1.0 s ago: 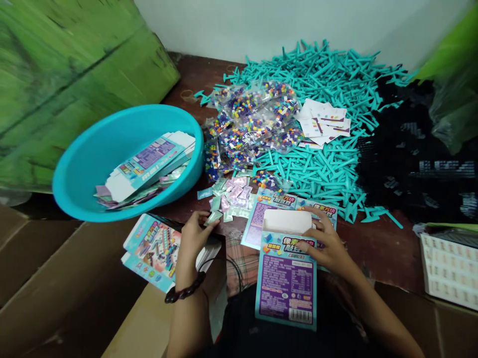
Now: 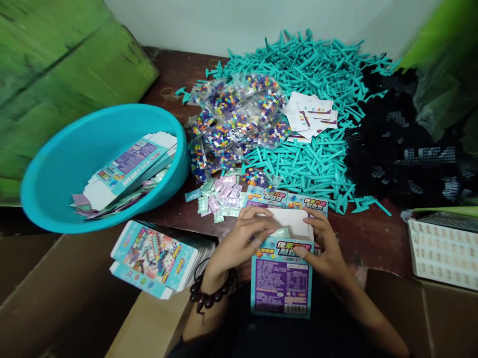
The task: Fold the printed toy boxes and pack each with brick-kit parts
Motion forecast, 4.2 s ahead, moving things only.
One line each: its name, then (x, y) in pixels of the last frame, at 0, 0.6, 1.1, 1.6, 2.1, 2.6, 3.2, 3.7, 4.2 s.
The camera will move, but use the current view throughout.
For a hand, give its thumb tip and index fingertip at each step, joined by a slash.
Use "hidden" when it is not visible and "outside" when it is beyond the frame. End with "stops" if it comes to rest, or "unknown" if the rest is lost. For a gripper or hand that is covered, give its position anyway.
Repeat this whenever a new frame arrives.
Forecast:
teal and purple toy box: (282, 271) (283, 268) (291, 273) (295, 278) (296, 276) (292, 269) (357, 253) (348, 240) (350, 246)
left hand: (273, 232)/(282, 229) (274, 247)/(259, 214) (280, 248)/(270, 225) (291, 239)/(295, 233) (287, 251)/(296, 235) (272, 233)/(278, 217) (293, 226)/(284, 197) (289, 224)/(279, 198) (286, 224)/(276, 201)
right hand: (295, 249)/(302, 223) (301, 252)/(298, 226) (315, 248)/(313, 229) (312, 243)/(309, 235) (315, 244)/(307, 239) (314, 254)/(316, 219) (371, 230)/(364, 224) (365, 220)/(359, 214) (368, 225)/(364, 218)

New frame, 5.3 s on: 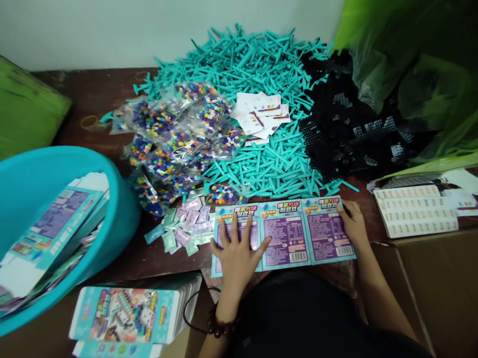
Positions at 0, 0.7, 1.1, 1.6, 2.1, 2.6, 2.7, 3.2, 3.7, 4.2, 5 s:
teal and purple toy box: (51, 227) (51, 227) (51, 227) (51, 227) (52, 221) (62, 224) (77, 221) (201, 196) (276, 265) (282, 277) (269, 289)
left hand: (266, 237)/(250, 217) (267, 239)/(251, 219) (267, 241)/(252, 220) (265, 241)/(249, 222) (76, 224)/(37, 223) (83, 235)/(74, 229) unknown
right hand: (337, 205)/(334, 200) (337, 206)/(334, 201) (339, 209)/(336, 203) (339, 210)/(336, 202) (315, 230)/(312, 229) (297, 247)/(314, 260) (297, 247)/(307, 258) (286, 276)/(273, 236) (311, 244)/(305, 223) (301, 277)/(297, 242) (294, 276)/(278, 274)

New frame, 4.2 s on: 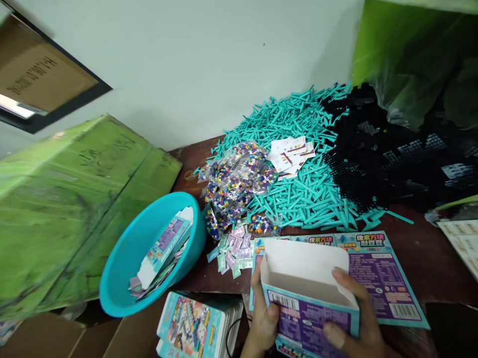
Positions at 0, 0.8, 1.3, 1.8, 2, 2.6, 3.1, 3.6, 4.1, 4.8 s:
teal and purple toy box: (310, 310) (288, 316) (259, 309) (236, 326) (219, 324) (137, 305) (196, 268) (194, 270) (209, 269) (212, 280)
small purple sachet: hidden hidden hidden hidden hidden (236, 237) (225, 228) hidden hidden hidden
bag of colorful bricks: (264, 225) (264, 225) (264, 225) (264, 225) (264, 225) (264, 225) (260, 223) (255, 220) (281, 166) (283, 160)
left hand: (270, 304)/(262, 258) (277, 287)/(261, 255) (259, 278)/(265, 274) (238, 276)/(251, 281) (209, 284)/(223, 284) (149, 338)/(148, 334) (196, 301)/(195, 290) (196, 306)/(203, 286) (212, 303)/(209, 284) (214, 312)/(212, 294)
right hand: (332, 318)/(328, 276) (317, 308)/(302, 303) (270, 262)/(265, 258) (263, 304)/(239, 273) (245, 263)/(232, 258) (243, 252)/(238, 251) (233, 206)/(233, 208) (261, 229)/(254, 218) (273, 167)/(277, 160) (272, 160)/(275, 154)

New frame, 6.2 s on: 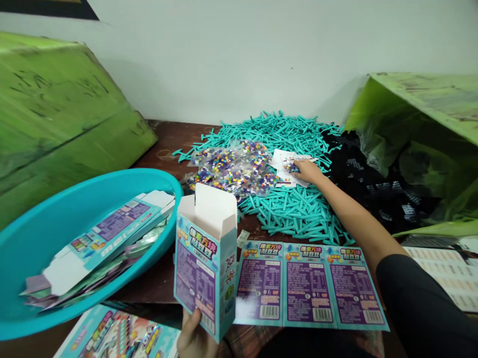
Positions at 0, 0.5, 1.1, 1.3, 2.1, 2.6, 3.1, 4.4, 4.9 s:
teal and purple toy box: (205, 266) (207, 267) (209, 268) (210, 267) (214, 264) (216, 265) hidden (236, 278) (240, 272)
bag of colorful bricks: (294, 167) (295, 171) (295, 172) (295, 172) (300, 169) (307, 168) (304, 170) (336, 192) (331, 194)
white instruction sheet: hidden hidden hidden hidden (303, 165) (304, 172) (300, 174) (326, 191) (317, 189)
left hand: (195, 310)/(184, 286) (196, 308)/(184, 285) (196, 309)/(187, 284) (193, 310)/(187, 282) (200, 304)/(191, 278) (204, 302)/(194, 279) unknown
right hand: (293, 173)/(294, 167) (294, 174)/(295, 169) (296, 176)/(295, 168) (296, 177)/(294, 168) (299, 174)/(301, 167) (303, 170)/(305, 166) (300, 175)/(301, 170) (330, 189)/(339, 184) (327, 188)/(326, 179)

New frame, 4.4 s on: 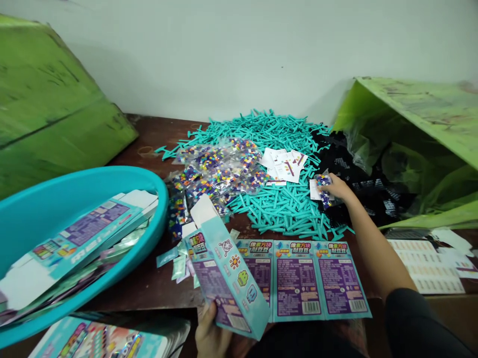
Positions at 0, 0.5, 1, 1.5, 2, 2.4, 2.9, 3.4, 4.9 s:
teal and purple toy box: (226, 278) (230, 273) (228, 274) (247, 261) (300, 269) (311, 283) (316, 305) (320, 320) (311, 315)
bag of colorful bricks: (325, 190) (320, 192) (297, 197) (300, 195) (328, 192) (334, 213) (335, 237) (319, 259) hidden
white instruction sheet: (315, 189) (306, 187) (287, 198) (289, 193) (311, 182) (315, 203) (319, 226) (303, 245) hidden
black studded baseplate: hidden (296, 174) (278, 185) (283, 178) (319, 156) (319, 175) (320, 200) (320, 225) (291, 272)
left hand: (204, 301)/(212, 282) (211, 295)/(216, 276) (217, 295)/(218, 278) (245, 282)/(237, 274) (289, 288)/(275, 262) (303, 298)/(286, 276) (303, 318)/(288, 292) (298, 245)/(300, 234) (294, 266)/(292, 262)
right hand: (319, 187)/(327, 183) (316, 186)/(315, 177) (291, 198)/(292, 191) (294, 191)/(294, 183) (331, 187)/(326, 176) (335, 213)/(333, 203) (334, 242)/(336, 225) (324, 265)/(321, 251) (319, 272)/(310, 269)

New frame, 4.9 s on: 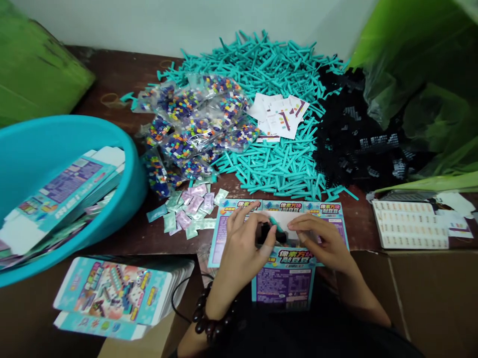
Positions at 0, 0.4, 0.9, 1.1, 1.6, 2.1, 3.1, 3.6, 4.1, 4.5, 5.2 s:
teal and purple toy box: (283, 273) (282, 274) (282, 273) (283, 274) (286, 273) (289, 275) (288, 278) (272, 257) (238, 230) stops
black studded baseplate: (269, 234) (265, 237) (268, 245) (269, 244) (272, 241) hidden hidden hidden hidden hidden hidden
teal toy hammer: (279, 226) (283, 230) (284, 241) hidden hidden hidden hidden hidden hidden hidden hidden
left hand: (273, 228)/(270, 224) (268, 225)/(278, 218) (279, 236)/(287, 231) (286, 247)/(293, 240) (274, 260)/(268, 227) (276, 258)/(281, 243) (285, 265)/(288, 240) (251, 262)/(238, 231) (226, 228)/(215, 200) stops
right hand: (299, 235)/(288, 232) (299, 232)/(288, 227) (310, 237)/(292, 229) (318, 242)/(293, 223) (314, 249)/(289, 233) (319, 264)/(305, 252) (315, 261)/(303, 246) (284, 273)/(305, 232) (248, 244)/(267, 212) (245, 247)/(248, 220) (255, 242)/(259, 215)

